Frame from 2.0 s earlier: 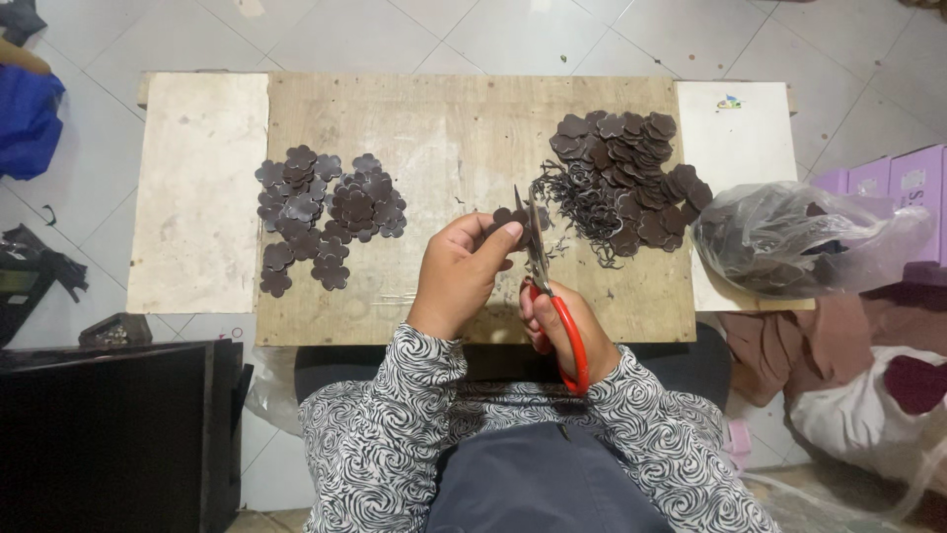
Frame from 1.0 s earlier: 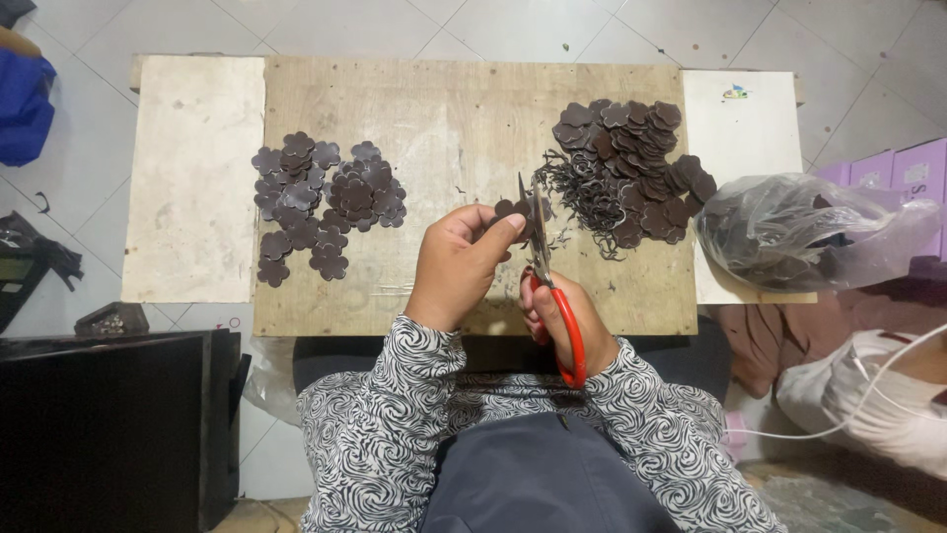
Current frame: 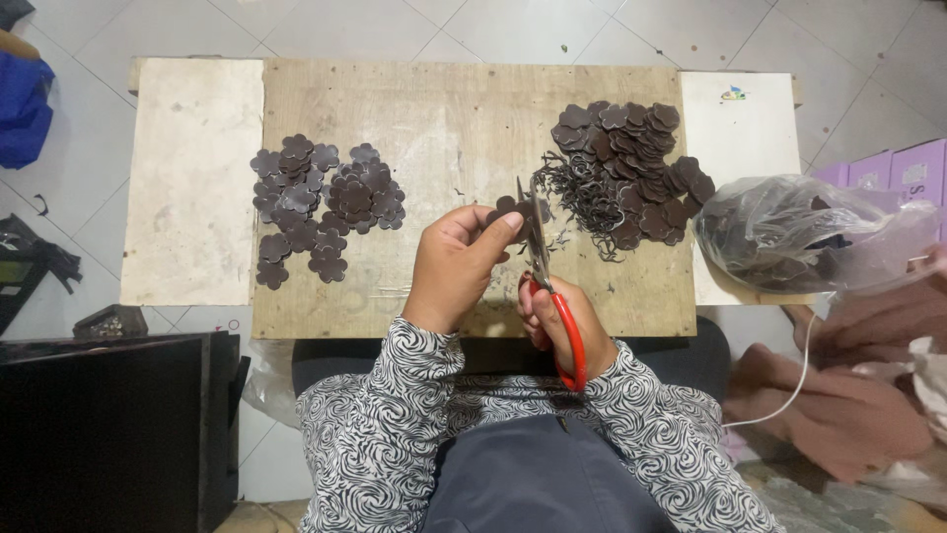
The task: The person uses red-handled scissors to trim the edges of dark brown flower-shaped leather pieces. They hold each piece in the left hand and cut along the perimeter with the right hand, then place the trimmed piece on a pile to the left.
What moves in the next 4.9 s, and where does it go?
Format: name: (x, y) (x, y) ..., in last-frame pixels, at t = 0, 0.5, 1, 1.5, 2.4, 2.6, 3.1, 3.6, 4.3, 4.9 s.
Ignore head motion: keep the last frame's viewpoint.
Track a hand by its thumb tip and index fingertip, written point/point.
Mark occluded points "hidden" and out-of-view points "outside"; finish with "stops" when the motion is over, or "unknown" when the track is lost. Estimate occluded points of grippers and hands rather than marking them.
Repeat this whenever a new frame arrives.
left hand: (511, 220)/(515, 228) (513, 228)/(514, 241) (511, 229)/(514, 240) (510, 224)/(514, 231) (516, 226)/(515, 244) stops

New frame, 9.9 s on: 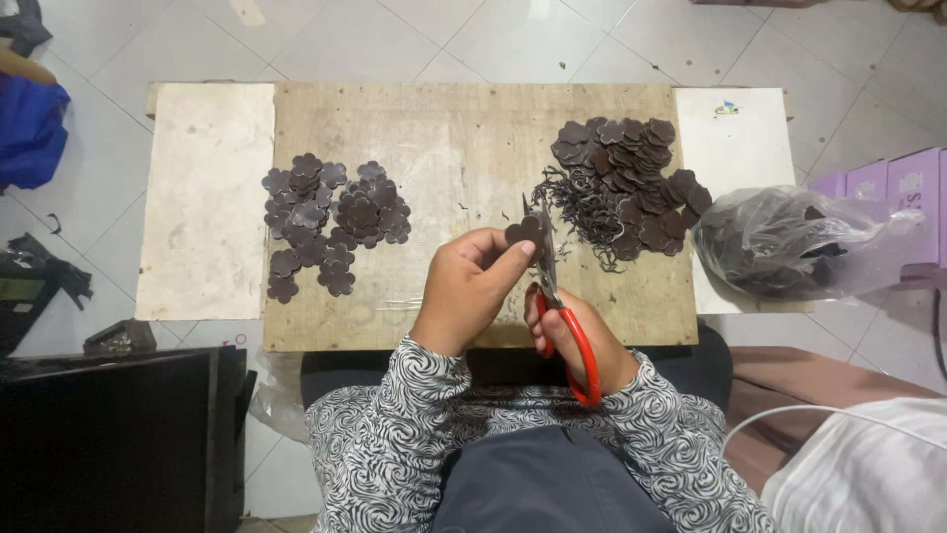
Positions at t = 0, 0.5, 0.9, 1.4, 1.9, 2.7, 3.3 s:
left hand: (528, 246)/(527, 259) (510, 254)/(513, 258) (518, 259)/(518, 273) (522, 253)/(524, 267) (521, 251)/(524, 257) (523, 251)/(531, 252) (526, 259)/(528, 258)
right hand: (550, 312)/(532, 324) (529, 328)/(518, 321) (536, 333)/(520, 326) (543, 321)/(521, 319) (543, 322)/(521, 318) (547, 322)/(532, 326) (559, 326)/(517, 316)

